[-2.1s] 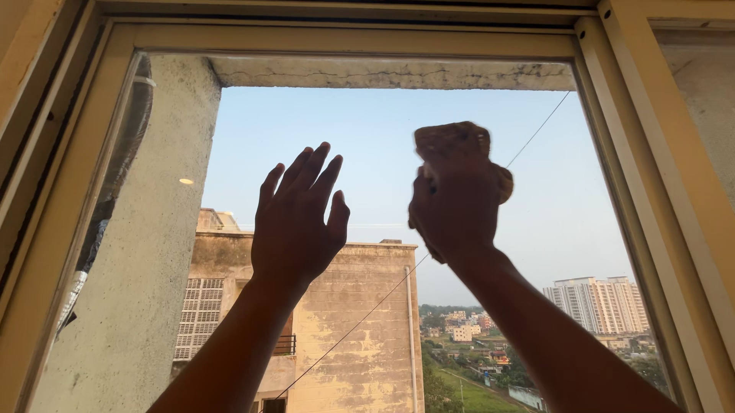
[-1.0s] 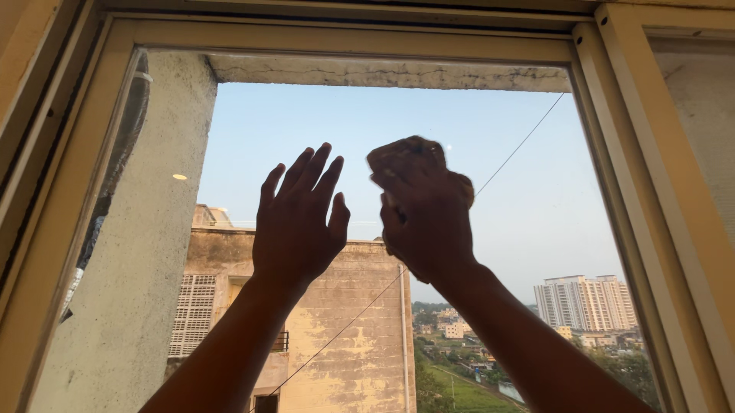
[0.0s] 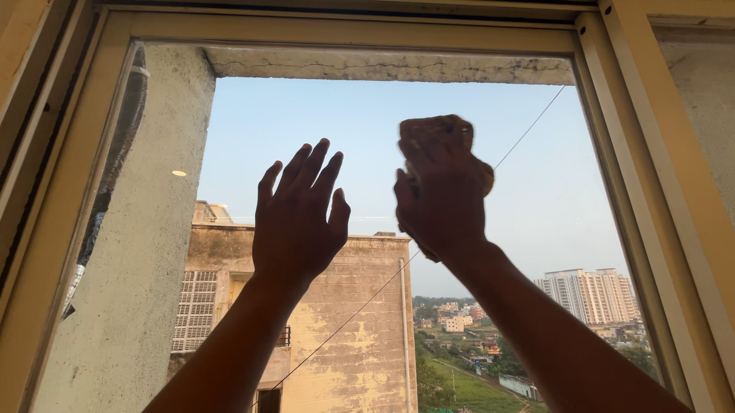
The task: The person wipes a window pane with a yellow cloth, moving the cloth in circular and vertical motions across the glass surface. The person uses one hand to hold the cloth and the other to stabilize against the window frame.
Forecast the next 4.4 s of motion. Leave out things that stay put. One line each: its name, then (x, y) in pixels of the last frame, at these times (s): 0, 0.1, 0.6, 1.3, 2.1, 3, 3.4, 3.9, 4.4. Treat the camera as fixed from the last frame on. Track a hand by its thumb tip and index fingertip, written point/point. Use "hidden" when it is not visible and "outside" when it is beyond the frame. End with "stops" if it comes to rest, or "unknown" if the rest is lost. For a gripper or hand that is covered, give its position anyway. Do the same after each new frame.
yellow cloth: (443, 166) (424, 175) (522, 163) (411, 199) (482, 179) (470, 266) (451, 291) (399, 276) (335, 290)
left hand: (338, 195)/(335, 157) (336, 194)/(332, 156) (334, 195)/(330, 159) (331, 202)/(329, 164) (345, 246)/(334, 203) (321, 303)/(312, 255) (289, 321)/(282, 275) (260, 310)/(251, 266) (252, 337)/(242, 288)
right hand: (403, 176)/(403, 142) (393, 191)/(382, 155) (490, 177)/(480, 150) (379, 221)/(367, 193) (448, 187)/(438, 157) (435, 275)/(432, 235) (417, 299)/(421, 261) (360, 287)/(364, 245) (298, 312)/(289, 273)

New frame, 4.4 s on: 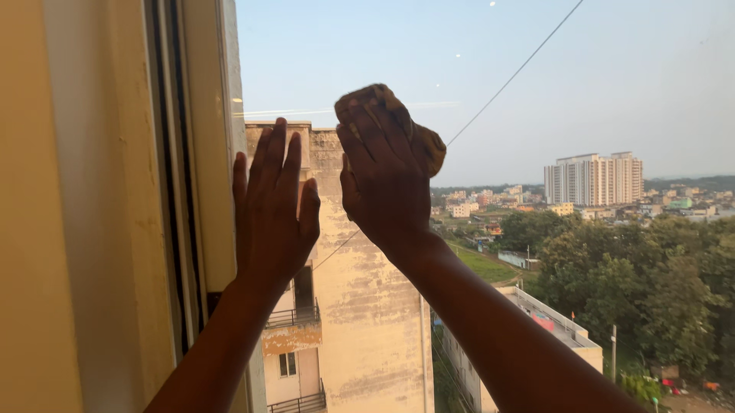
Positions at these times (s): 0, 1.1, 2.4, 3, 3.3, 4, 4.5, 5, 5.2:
yellow cloth: (388, 138) (489, 138) (651, 157) (604, 172) (547, 163) (440, 169) (401, 211) (429, 241) (468, 239)
left hand: (309, 182)/(293, 135) (374, 173)/(358, 122) (478, 190)/(470, 142) (427, 198)/(417, 148) (385, 196)/(373, 148) (348, 207)/(335, 160) (342, 243)/(325, 197) (377, 280)/(366, 228) (404, 277)/(395, 224)
right hand: (351, 160)/(341, 118) (463, 160)/(446, 143) (612, 159)/(609, 134) (561, 181)/(556, 158) (507, 174)/(501, 148) (405, 187)/(396, 162) (371, 239)/(359, 216) (406, 280)/(392, 262) (444, 274)/(429, 255)

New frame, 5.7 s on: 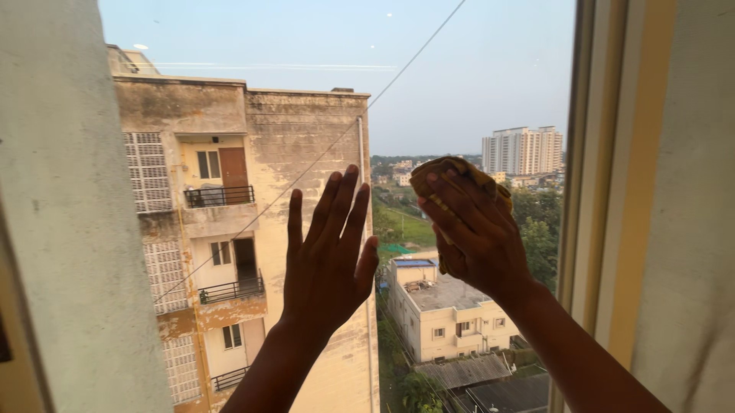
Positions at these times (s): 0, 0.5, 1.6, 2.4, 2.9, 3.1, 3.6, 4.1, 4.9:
yellow cloth: (462, 197) (530, 227) (423, 217) (318, 223) (262, 255) (265, 287) (307, 204) (333, 41) outside
left hand: (371, 237)/(364, 186) (443, 260)/(439, 208) (313, 250)/(303, 198) (225, 254)/(206, 200) (195, 262)/(188, 203) (190, 253)/(187, 199) (213, 210)/(200, 154) (243, 68)/outside outside
right hand: (435, 218)/(419, 199) (502, 242)/(497, 213) (391, 233)/(382, 205) (288, 252)/(265, 216) (243, 298)/(215, 269) (239, 328)/(219, 310) (300, 234)/(268, 229) (305, 59)/(279, 33) outside

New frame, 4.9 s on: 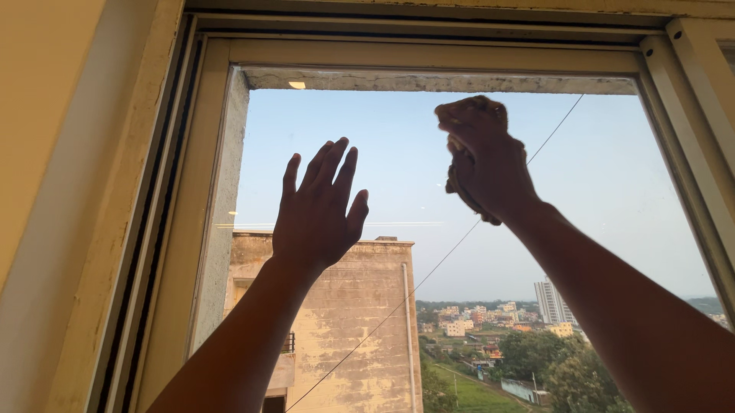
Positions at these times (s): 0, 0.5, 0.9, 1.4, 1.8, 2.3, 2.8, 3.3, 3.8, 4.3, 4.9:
yellow cloth: (479, 146) (435, 153) (437, 173) (476, 138) (423, 185) (485, 149) (423, 174) (498, 157) (428, 173) (444, 191) (479, 160)
left hand: (362, 193)/(349, 152) (362, 187)/(349, 148) (361, 189)/(349, 149) (357, 186)/(344, 145) (356, 190)/(344, 149) (358, 187)/(346, 146) (358, 188)/(346, 147) (357, 188)/(346, 149) (361, 190)/(349, 151) (376, 193)/(364, 154) (373, 191)/(359, 152)
right hand: (463, 148)/(443, 125) (402, 161)/(397, 138) (416, 188)/(401, 172) (442, 133)/(440, 107) (395, 195)/(383, 178) (455, 145)/(448, 118) (396, 183)/(380, 160) (467, 157)/(461, 135) (395, 182)/(385, 156) (423, 206)/(408, 182) (444, 156)/(439, 127)

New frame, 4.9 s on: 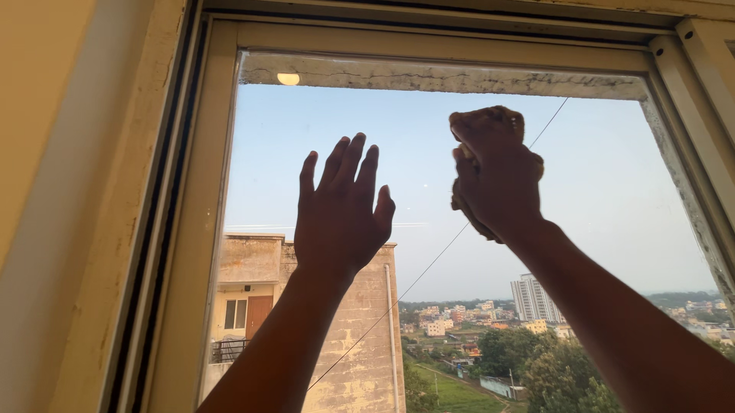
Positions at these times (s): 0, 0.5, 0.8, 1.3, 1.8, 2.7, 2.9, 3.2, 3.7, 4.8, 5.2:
yellow cloth: (493, 158) (448, 198) (494, 170) (437, 168) (466, 145) (455, 195) (472, 170) (461, 146) (415, 159) (537, 145) (536, 125)
left hand: (383, 190)/(368, 149) (363, 197)/(350, 157) (372, 195)/(359, 155) (374, 190)/(361, 149) (370, 187)/(358, 149) (361, 189)/(350, 151) (359, 189)/(348, 150) (359, 189)/(348, 151) (354, 189)/(343, 149) (447, 163)/(431, 124) (438, 148)/(420, 110)
right hand: (456, 154)/(452, 125) (424, 209)/(403, 183) (465, 174)/(448, 146) (407, 175)/(394, 146) (432, 145)/(424, 118) (426, 203)/(410, 181) (442, 174)/(426, 153) (424, 152)/(418, 120) (391, 170)/(372, 133) (508, 140)/(499, 111) (508, 120)/(503, 95)

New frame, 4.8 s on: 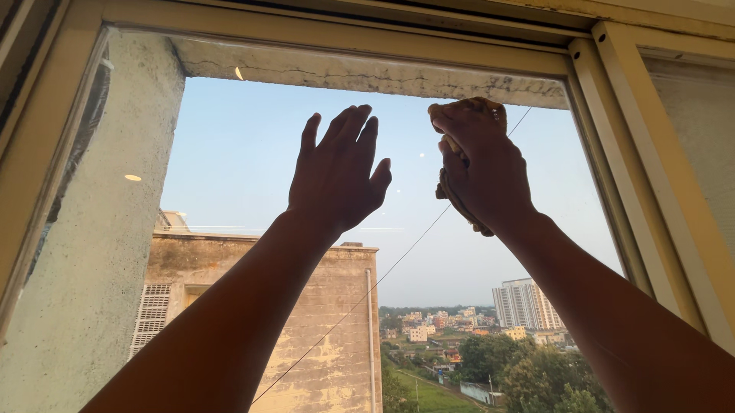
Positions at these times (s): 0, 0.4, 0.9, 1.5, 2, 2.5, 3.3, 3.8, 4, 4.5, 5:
yellow cloth: (472, 149) (475, 129) (526, 116) (477, 112) (463, 128) (463, 102) (521, 114) (410, 137) (443, 141) (520, 124) (507, 98)
left hand: (383, 166)/(367, 124) (375, 150)/(358, 110) (370, 143)/(353, 102) (366, 136)/(348, 96) (362, 135)/(346, 96) (362, 133)/(345, 97) (361, 135)/(345, 100) (358, 133)/(345, 96) stops
right hand: (443, 143)/(433, 113) (448, 123)/(441, 97) (497, 109)/(490, 86) (443, 103)/(444, 80) (441, 143)/(424, 108) (423, 100)/(429, 68) (493, 102)/(492, 77) (389, 150)/(368, 116) (421, 150)/(403, 126) (495, 114)/(486, 92) (473, 81)/(478, 63)

